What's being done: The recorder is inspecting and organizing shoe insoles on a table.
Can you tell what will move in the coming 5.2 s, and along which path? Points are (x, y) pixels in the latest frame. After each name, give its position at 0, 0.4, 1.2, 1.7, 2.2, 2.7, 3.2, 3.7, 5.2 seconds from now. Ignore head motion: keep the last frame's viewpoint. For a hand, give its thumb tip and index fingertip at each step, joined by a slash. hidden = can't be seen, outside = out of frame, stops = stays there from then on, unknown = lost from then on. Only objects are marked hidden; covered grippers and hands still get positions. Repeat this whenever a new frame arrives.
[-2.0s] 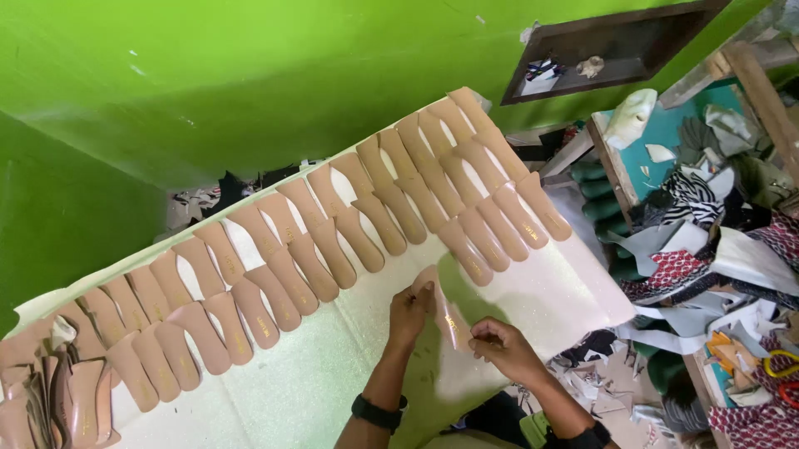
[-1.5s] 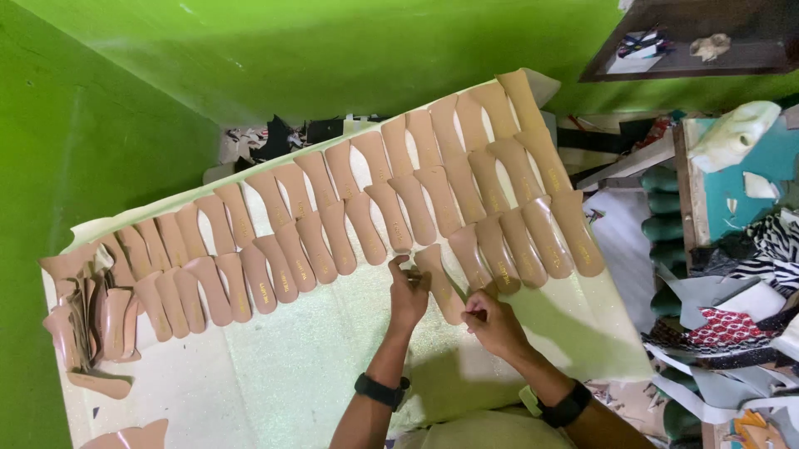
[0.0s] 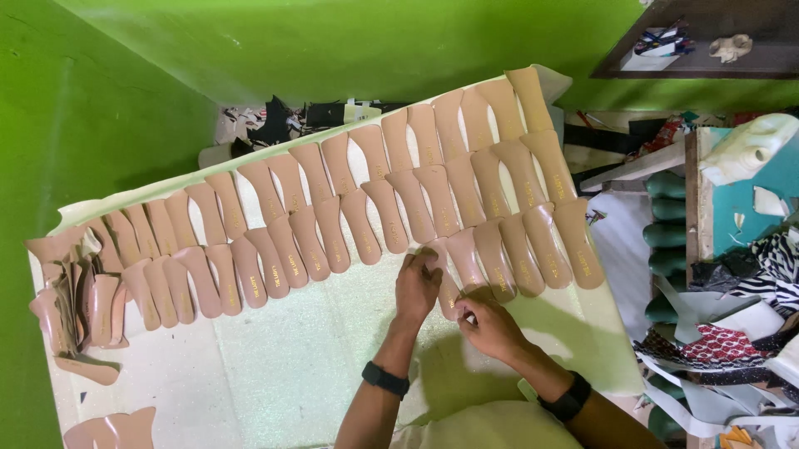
beige insole with gold lettering: (137, 430) (137, 430) (137, 430) (137, 430) (137, 430) (137, 430) (137, 430) (136, 431) outside
left hand: (437, 272)/(433, 257) (432, 267)/(431, 257) (431, 265)/(431, 255) (375, 301)/(375, 288) outside/(221, 443) outside outside outside outside
right hand: (460, 319)/(458, 308) (463, 321)/(462, 305) (462, 325)/(459, 305) (460, 334)/(458, 317) (407, 380)/(403, 363) outside (108, 441)/(112, 421) (113, 442)/(114, 405) outside

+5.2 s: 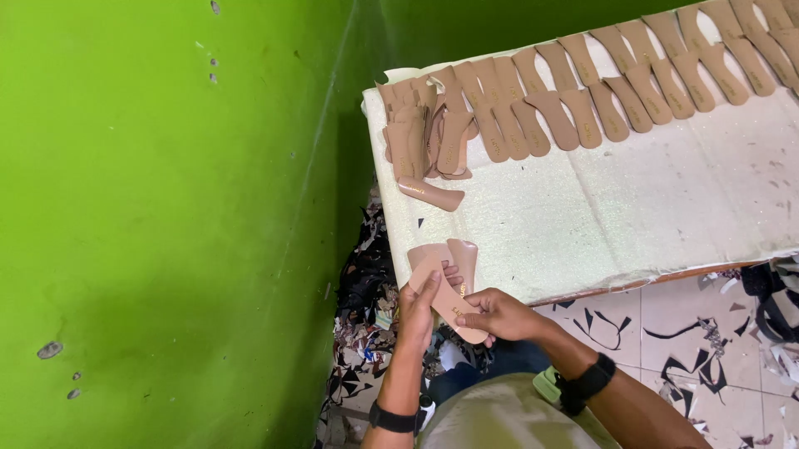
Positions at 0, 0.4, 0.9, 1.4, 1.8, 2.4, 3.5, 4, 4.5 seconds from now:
beige insole with gold lettering: (449, 303) (463, 304) (528, 286) (693, 262) (788, 251) outside outside outside outside
left hand: (439, 272)/(444, 263) (430, 265)/(443, 263) (496, 246)/(516, 249) (626, 209)/(644, 207) (785, 199)/(777, 213) (797, 149)/(789, 166) outside (796, 130)/(788, 131) (791, 128)/(779, 130)
right hand: (459, 318)/(459, 324) (487, 329)/(484, 334) (560, 310)/(558, 323) (741, 288)/(734, 303) outside outside outside outside outside

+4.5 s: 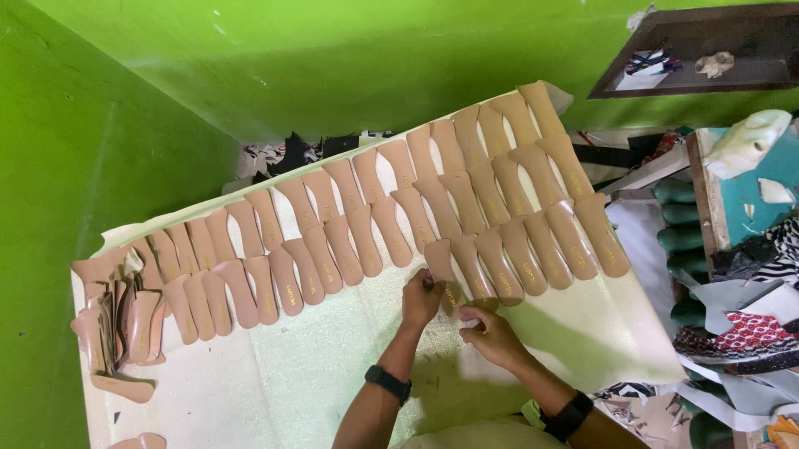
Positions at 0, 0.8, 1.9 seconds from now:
right hand: (463, 333)/(461, 310) (464, 340)/(468, 314) (478, 359)/(474, 333)

